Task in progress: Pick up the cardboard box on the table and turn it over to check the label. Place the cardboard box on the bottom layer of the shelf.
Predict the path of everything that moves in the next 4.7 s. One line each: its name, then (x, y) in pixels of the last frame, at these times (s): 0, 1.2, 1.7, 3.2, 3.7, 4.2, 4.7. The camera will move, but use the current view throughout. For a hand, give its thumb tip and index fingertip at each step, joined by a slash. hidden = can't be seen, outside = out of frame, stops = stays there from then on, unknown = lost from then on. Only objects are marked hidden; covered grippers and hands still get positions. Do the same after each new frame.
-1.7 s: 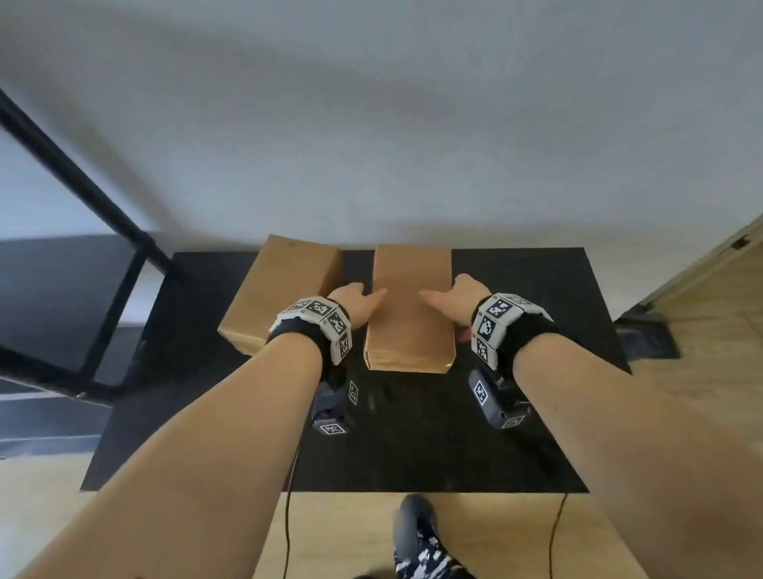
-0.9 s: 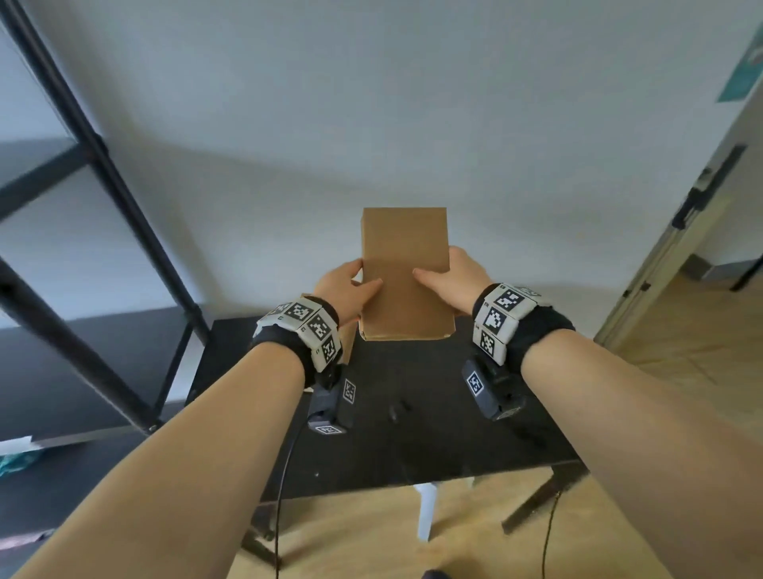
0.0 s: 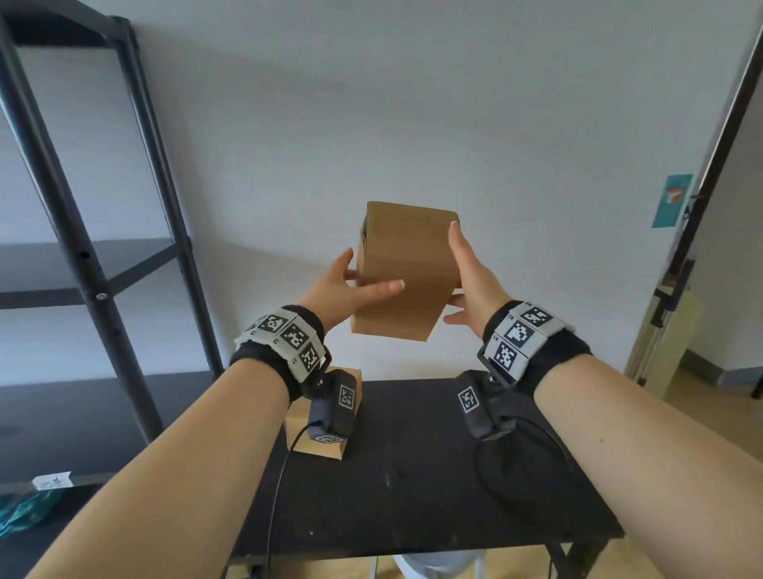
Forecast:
narrow cardboard box with shipping label: (407, 270) (414, 266) (413, 255) (343, 296) (108, 414) outside (20, 438)
left hand: (402, 278)/(357, 245) (394, 286)/(373, 254) (396, 293)/(373, 248) (328, 339)/(300, 289) (64, 476)/(20, 438) outside outside
right hand: (448, 218)/(437, 251) (440, 271)/(441, 266) (432, 303)/(442, 256) (366, 339)/(374, 287) (129, 467)/(157, 394) outside (14, 451)/(52, 431)

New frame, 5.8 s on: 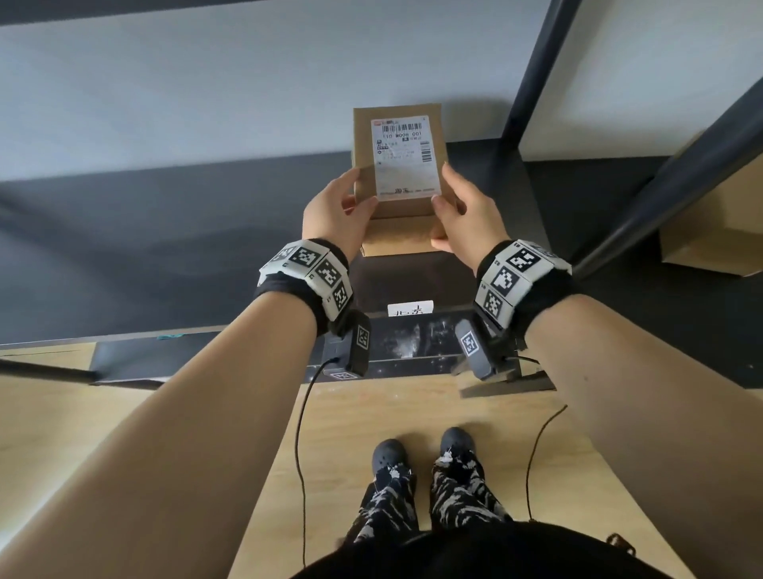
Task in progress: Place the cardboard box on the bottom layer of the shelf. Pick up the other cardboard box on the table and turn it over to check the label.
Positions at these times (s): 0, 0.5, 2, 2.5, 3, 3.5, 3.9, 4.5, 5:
wider cardboard box with shipping label: (718, 221) (718, 221) (718, 221) (718, 221) (718, 221) (722, 202) outside outside outside
left hand: (374, 195)/(360, 164) (373, 183)/(357, 154) (421, 205)/(431, 196) (727, 297)/(747, 299) outside (760, 198)/(700, 203) outside/(762, 195) outside outside
right hand: (436, 195)/(445, 158) (435, 183)/(443, 151) (488, 209)/(478, 197) outside outside outside outside outside outside

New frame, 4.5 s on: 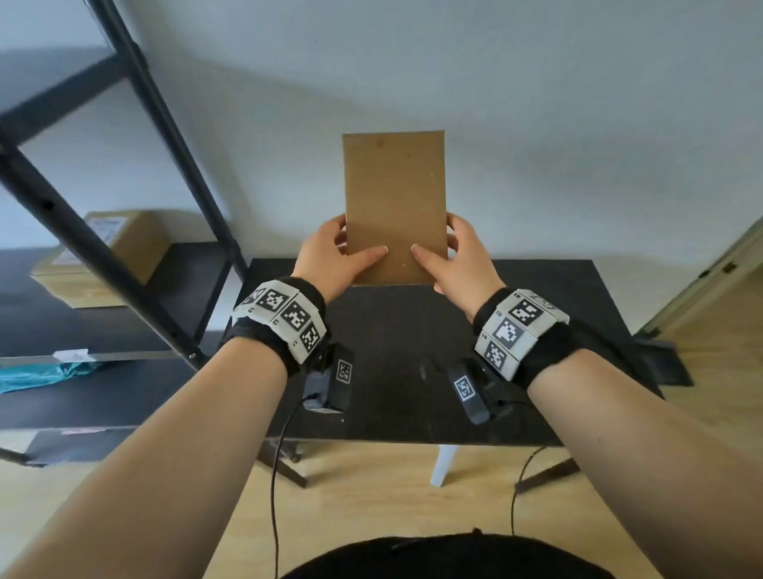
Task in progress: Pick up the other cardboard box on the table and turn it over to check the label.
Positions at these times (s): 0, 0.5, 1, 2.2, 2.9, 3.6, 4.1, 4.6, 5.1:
wider cardboard box with shipping label: (395, 208) (404, 155) (419, 162) (405, 170) (401, 146) (415, 130) (448, 139) (444, 148) (423, 161)
left hand: (385, 245)/(359, 218) (378, 216)/(334, 139) (339, 135)/(354, 124) (362, 139)/(355, 135) (371, 192)/(329, 118) (379, 206)/(351, 107) (405, 120)/(385, 83) (407, 126)/(399, 109) (388, 145)/(369, 127)
right hand: (410, 243)/(436, 213) (406, 197)/(444, 151) (481, 85)/(449, 152) (434, 215)/(443, 186) (434, 187)/(429, 192) (429, 178)/(454, 159) (433, 118)/(473, 139) (446, 119)/(479, 139) (442, 141)/(453, 154)

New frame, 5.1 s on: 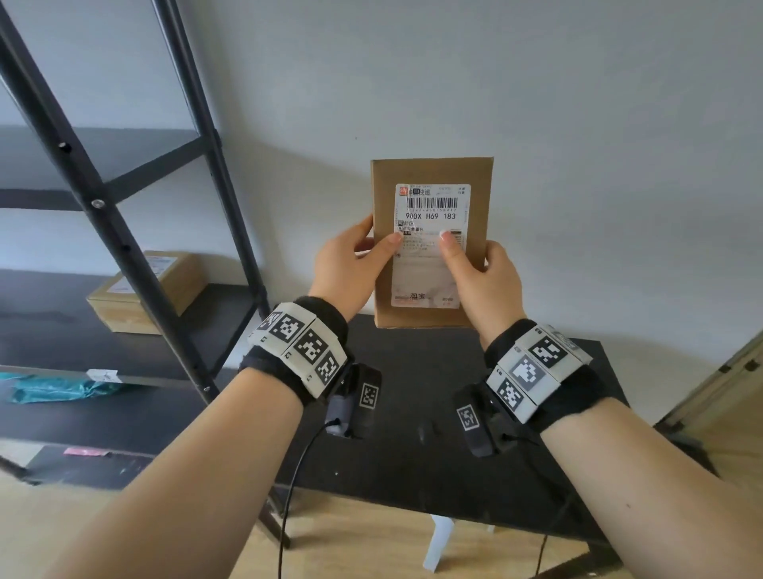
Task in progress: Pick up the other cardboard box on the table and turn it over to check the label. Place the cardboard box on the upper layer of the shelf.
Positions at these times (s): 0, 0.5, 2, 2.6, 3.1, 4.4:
wider cardboard box with shipping label: (430, 242) (215, 232) outside outside outside outside
left hand: (399, 231)/(387, 213) (136, 234)/(149, 209) outside outside outside outside
right hand: (444, 231)/(456, 239) (247, 226)/(257, 213) outside outside/(3, 83) outside/(32, 81) outside/(16, 73)

